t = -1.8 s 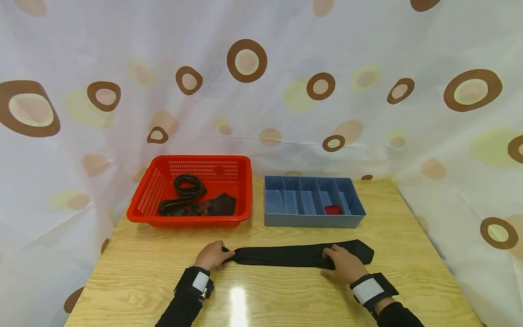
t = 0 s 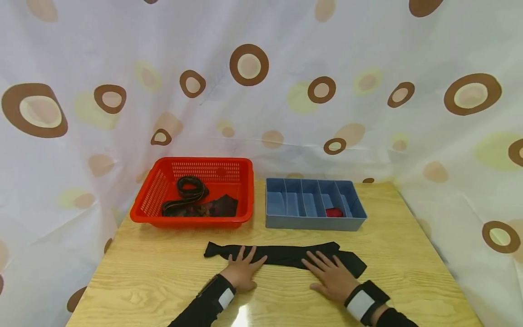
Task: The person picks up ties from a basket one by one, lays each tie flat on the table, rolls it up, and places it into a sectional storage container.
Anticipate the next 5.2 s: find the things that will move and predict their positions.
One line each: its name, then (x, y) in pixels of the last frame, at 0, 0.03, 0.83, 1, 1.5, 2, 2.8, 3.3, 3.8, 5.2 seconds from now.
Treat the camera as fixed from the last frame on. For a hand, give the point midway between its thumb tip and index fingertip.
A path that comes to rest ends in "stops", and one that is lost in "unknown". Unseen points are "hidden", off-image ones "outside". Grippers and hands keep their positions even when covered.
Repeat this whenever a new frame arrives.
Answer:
black necktie: (284, 255) (284, 255) (286, 246) (282, 248) (273, 238) (279, 255) (293, 253) (292, 255) (295, 254) (302, 253)
left hand: (270, 268) (267, 267) (222, 245) (221, 243) (220, 239) (223, 253) (221, 251) (231, 247) (243, 249) (256, 250)
right hand: (309, 269) (316, 269) (351, 237) (345, 234) (335, 238) (336, 256) (245, 258) (235, 261) (245, 250) (260, 256)

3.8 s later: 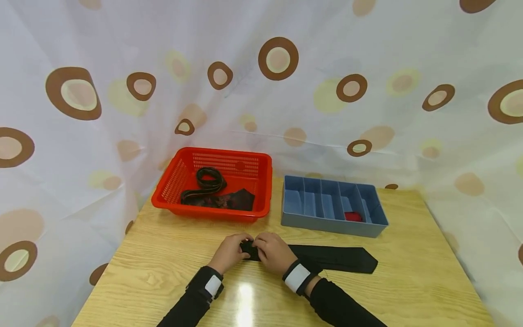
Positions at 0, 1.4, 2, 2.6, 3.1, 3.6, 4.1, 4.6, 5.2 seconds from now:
black necktie: (311, 255) (318, 255) (315, 254) (321, 254) (327, 253) (326, 252) (316, 249) (321, 248) (307, 244)
left hand: (258, 245) (271, 247) (271, 242) (285, 245) (297, 248) (292, 244) (293, 244) (301, 245) (291, 240)
right hand: (260, 246) (275, 254) (278, 254) (286, 258) (298, 249) (298, 251) (294, 254) (299, 251) (300, 252)

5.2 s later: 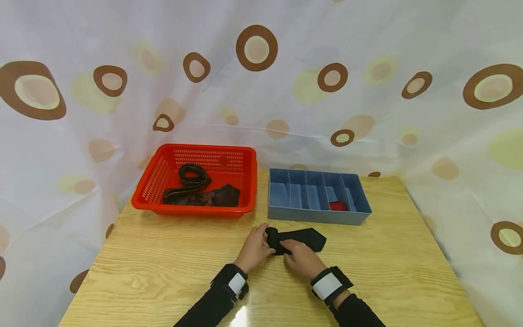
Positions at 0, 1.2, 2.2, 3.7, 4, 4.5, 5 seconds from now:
black necktie: (294, 237) (280, 243) (292, 251) (273, 223) (276, 223) (276, 226) (291, 208)
left hand: (278, 234) (282, 236) (301, 245) (275, 215) (280, 217) (278, 219) (275, 221)
right hand: (287, 245) (291, 243) (299, 250) (285, 217) (283, 219) (286, 224) (302, 207)

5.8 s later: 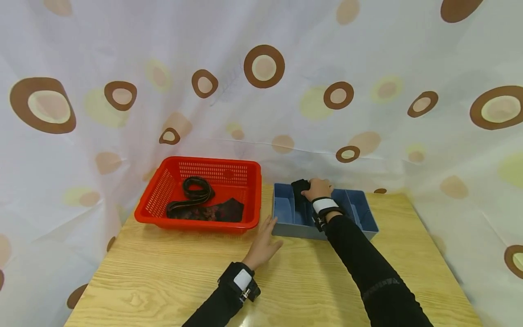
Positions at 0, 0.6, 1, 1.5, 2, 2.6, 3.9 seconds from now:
black necktie: (301, 193) (302, 210) (302, 215) (302, 217) (304, 218) (302, 217) (306, 222)
right hand: (309, 187) (306, 202) (307, 209) (309, 211) (310, 214) (307, 216) (281, 263)

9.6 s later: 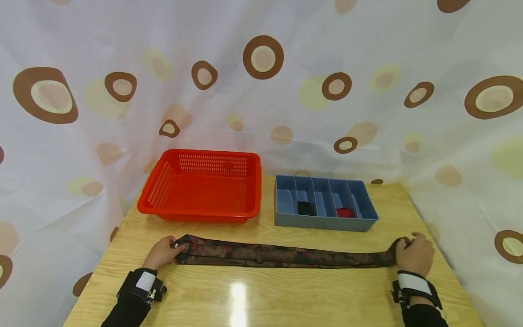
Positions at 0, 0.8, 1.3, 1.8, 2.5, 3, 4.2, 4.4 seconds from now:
brown floral patterned necktie: (290, 257) (301, 258) (303, 258) (304, 257) (307, 257) (312, 258) stops
left hand: (192, 245) (194, 240) (206, 245) unknown
right hand: (406, 234) (210, 257) (213, 256) (212, 253) (218, 255) (226, 246) (232, 251) (236, 252)

